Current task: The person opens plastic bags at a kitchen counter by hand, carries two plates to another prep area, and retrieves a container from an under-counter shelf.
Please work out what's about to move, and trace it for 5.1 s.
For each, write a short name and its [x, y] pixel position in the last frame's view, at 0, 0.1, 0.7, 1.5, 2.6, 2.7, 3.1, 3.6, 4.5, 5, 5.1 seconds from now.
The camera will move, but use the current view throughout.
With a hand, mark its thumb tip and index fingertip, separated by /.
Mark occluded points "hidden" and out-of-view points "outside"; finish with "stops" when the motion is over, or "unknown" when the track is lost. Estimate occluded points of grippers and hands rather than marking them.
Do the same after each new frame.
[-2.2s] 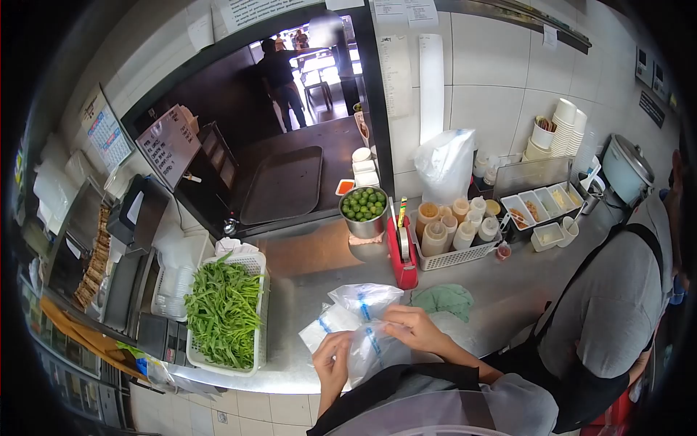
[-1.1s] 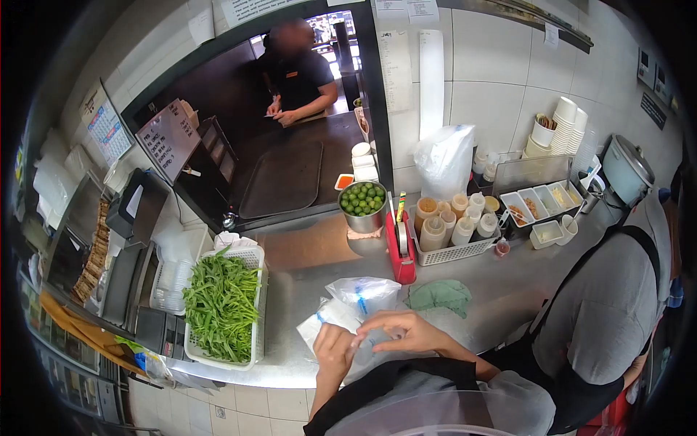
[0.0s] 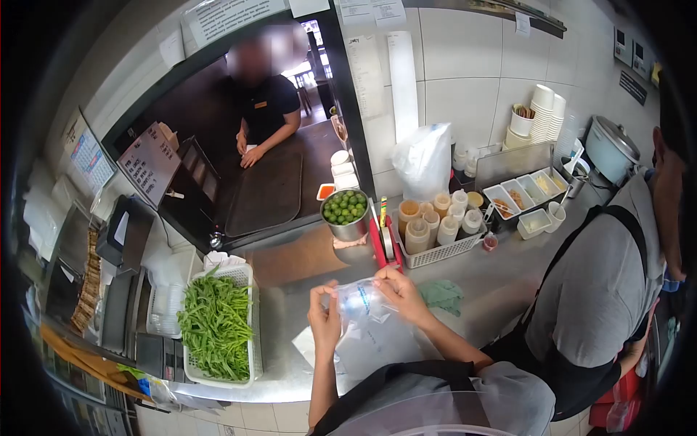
bundle of nested plastic bags: [362, 302] [362, 302] [360, 312] [360, 315] [352, 313] [351, 309] stops
clear plastic bag with blue print: [368, 322] [368, 317] [360, 312] [360, 315] [352, 313] [351, 309] hidden hidden hidden hidden hidden
clear plastic bag with blue print: [433, 334] [433, 334] [433, 334] [433, 334] [433, 334] [433, 334] [433, 334] [390, 348] [354, 349] [357, 355] [365, 350]
left hand: [334, 293]/[333, 292] [333, 294]/[333, 292] [352, 320]/[355, 312] [357, 319]/[355, 308] [386, 330]/[370, 311] [384, 327]/[369, 313] [377, 359]/[369, 340] [364, 343]/[363, 342] [341, 344]/[345, 348] [350, 349]/[356, 364] [360, 356]/[365, 361]
right hand: [378, 283]/[379, 284] [374, 285]/[377, 286] [383, 308]/[380, 295] [383, 308]/[381, 304] [382, 331]/[380, 304] [382, 328]/[381, 303] [389, 319]/[389, 309] [383, 324]/[386, 319] [370, 333]/[362, 322] [374, 331]/[369, 334] [382, 316]/[374, 322]

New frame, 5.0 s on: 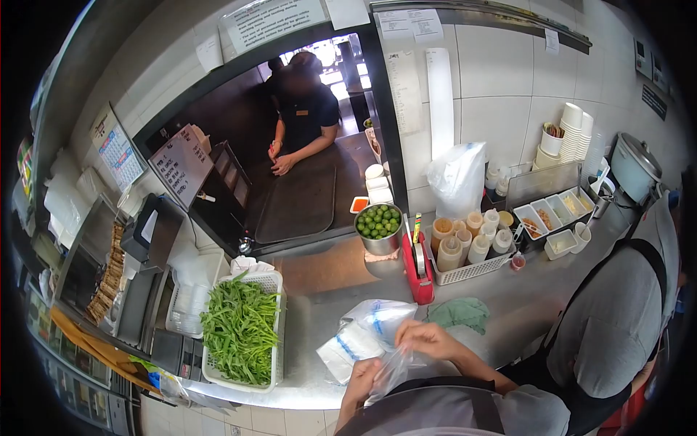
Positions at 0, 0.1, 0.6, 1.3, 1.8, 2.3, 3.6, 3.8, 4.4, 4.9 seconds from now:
bundle of nested plastic bags: [381, 318] [381, 318] [381, 318] [391, 323] [393, 330] [389, 329] [385, 316] stops
clear plastic bag with blue print: [392, 368] [400, 364] [395, 346] [392, 323] [395, 331] [392, 328] hidden hidden hidden hidden
left hand: [379, 362]/[383, 377] [388, 369]/[392, 374] [371, 329]/[374, 328] [373, 327]/[373, 321] [377, 334]/[382, 333] [372, 346]/[365, 341] [368, 352]/[363, 323] [354, 360]/[349, 340] [349, 351]/[345, 336] [304, 324]/[307, 327]
right hand: [406, 345]/[400, 349] [414, 332]/[406, 337] [423, 326]/[419, 324] [407, 321]/[406, 320] [405, 319]/[403, 319] [413, 338]/[414, 317] [376, 343]/[392, 321] [377, 342]/[393, 320] [396, 352]/[403, 328] [339, 368]/[329, 342]

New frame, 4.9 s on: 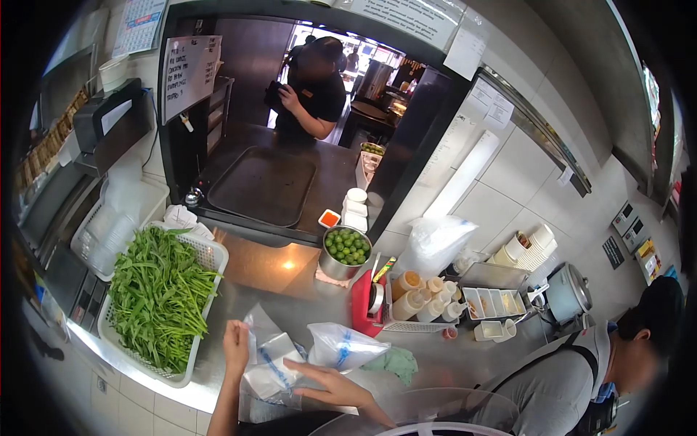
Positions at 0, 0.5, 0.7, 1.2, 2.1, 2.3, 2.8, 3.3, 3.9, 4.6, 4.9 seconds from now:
bundle of nested plastic bags: [343, 348] [343, 348] [343, 348] [343, 348] [343, 348] [343, 348] [343, 348] [343, 348] [331, 358] [320, 363] [319, 359]
clear plastic bag with blue print: [262, 336] [279, 394] [283, 395] [281, 385] [312, 420] [337, 423] [366, 409] [360, 362] [330, 359] [320, 366] [319, 361]
left hand: [245, 324]/[247, 329] [277, 387]/[280, 390] [267, 383]/[278, 371] [266, 368]/[268, 371] [304, 381]/[299, 381] [311, 376]/[311, 385] [335, 378]/[340, 384] [334, 339]/[329, 334] [307, 355]/[307, 344] [301, 354]/[300, 353] [299, 346]/[297, 342]
right hand: [299, 395]/[289, 362] [290, 388]/[286, 357] [301, 371]/[302, 367] [307, 364]/[300, 356] [313, 403]/[309, 392] [335, 386]/[330, 391] [410, 378]/[398, 377] [378, 336]/[381, 336] [334, 355]/[339, 349] [326, 354]/[324, 357] [324, 354]/[323, 355]

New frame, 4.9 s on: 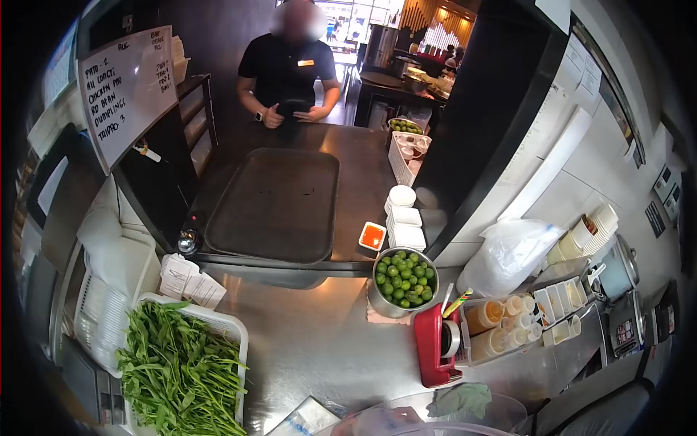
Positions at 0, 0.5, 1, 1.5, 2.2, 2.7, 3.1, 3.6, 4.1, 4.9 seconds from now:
bundle of nested plastic bags: [389, 433] [388, 433] [384, 427] [384, 427] [384, 427] [384, 427] [384, 427] [376, 418] [374, 422] outside
clear plastic bag with blue print: hidden hidden outside outside outside outside outside [378, 420] [379, 427] hidden
left hand: [363, 422]/[359, 414] [391, 435]/[380, 420] outside outside outside outside [368, 426]/[365, 419] [373, 425]/[367, 408] [350, 429]/[350, 421] outside/[325, 434]
right hand: [390, 413]/[389, 410] [395, 421]/[396, 411] outside outside outside outside [406, 425]/[412, 415] [385, 409]/[383, 396] [405, 408]/[395, 407] outside/[433, 422]

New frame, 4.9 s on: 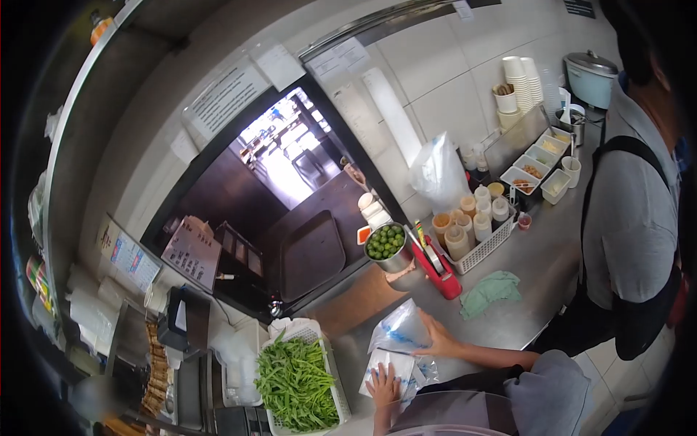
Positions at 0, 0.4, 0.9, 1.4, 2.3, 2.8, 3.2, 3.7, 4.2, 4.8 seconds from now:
clear plastic bag with blue print: hidden [384, 368] [338, 365] [417, 357] [413, 369] [411, 376] [423, 369] [405, 344] [410, 339] [403, 333]
left hand: [399, 380]/[390, 365] [375, 370]/[375, 368] [313, 369]/[320, 370] unknown
right hand: [413, 356]/[421, 310] [414, 352]/[418, 309] [440, 317]/[460, 264] [412, 357]/[407, 341] [474, 279]/[476, 277] [406, 375]/[401, 367] [414, 364]/[416, 367] [398, 300]/[392, 292] [402, 307]/[401, 305] [418, 318]/[421, 317]

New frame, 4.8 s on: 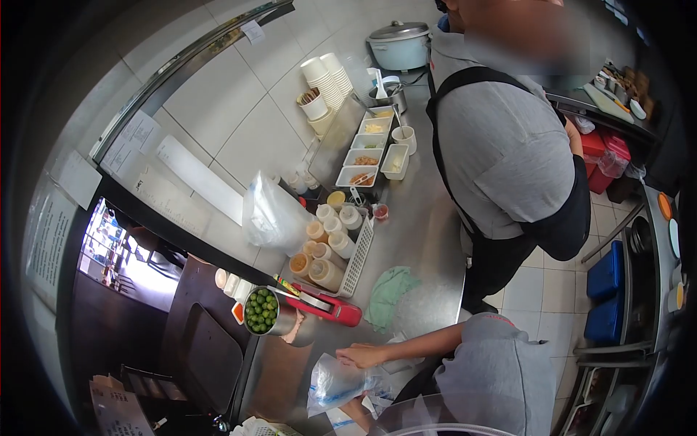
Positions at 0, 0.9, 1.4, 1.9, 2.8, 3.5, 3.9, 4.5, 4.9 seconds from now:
bundle of nested plastic bags: [339, 385] [349, 382] [340, 379] [328, 394] [328, 394] [328, 394] [328, 394] [337, 382] [343, 384]
clear plastic bag with blue print: hidden hidden [394, 371] [383, 403] [387, 419] [379, 429] [342, 398] [337, 383] [344, 385]
left hand: [347, 373]/[340, 371] [366, 392]/[354, 388] [368, 373]/[348, 373] [392, 408]/[367, 398] [358, 422]/[358, 422] outside [316, 400]/[307, 403] [345, 387]/[344, 382] [352, 392]/[349, 385]
right hand: [341, 363]/[342, 359] [344, 359]/[349, 358] [345, 353]/[349, 352] [375, 390]/[364, 391] [363, 411]/[361, 409] [368, 417]/[372, 417] [311, 370]/[314, 365] [346, 361]/[345, 355] [352, 364]/[353, 362]

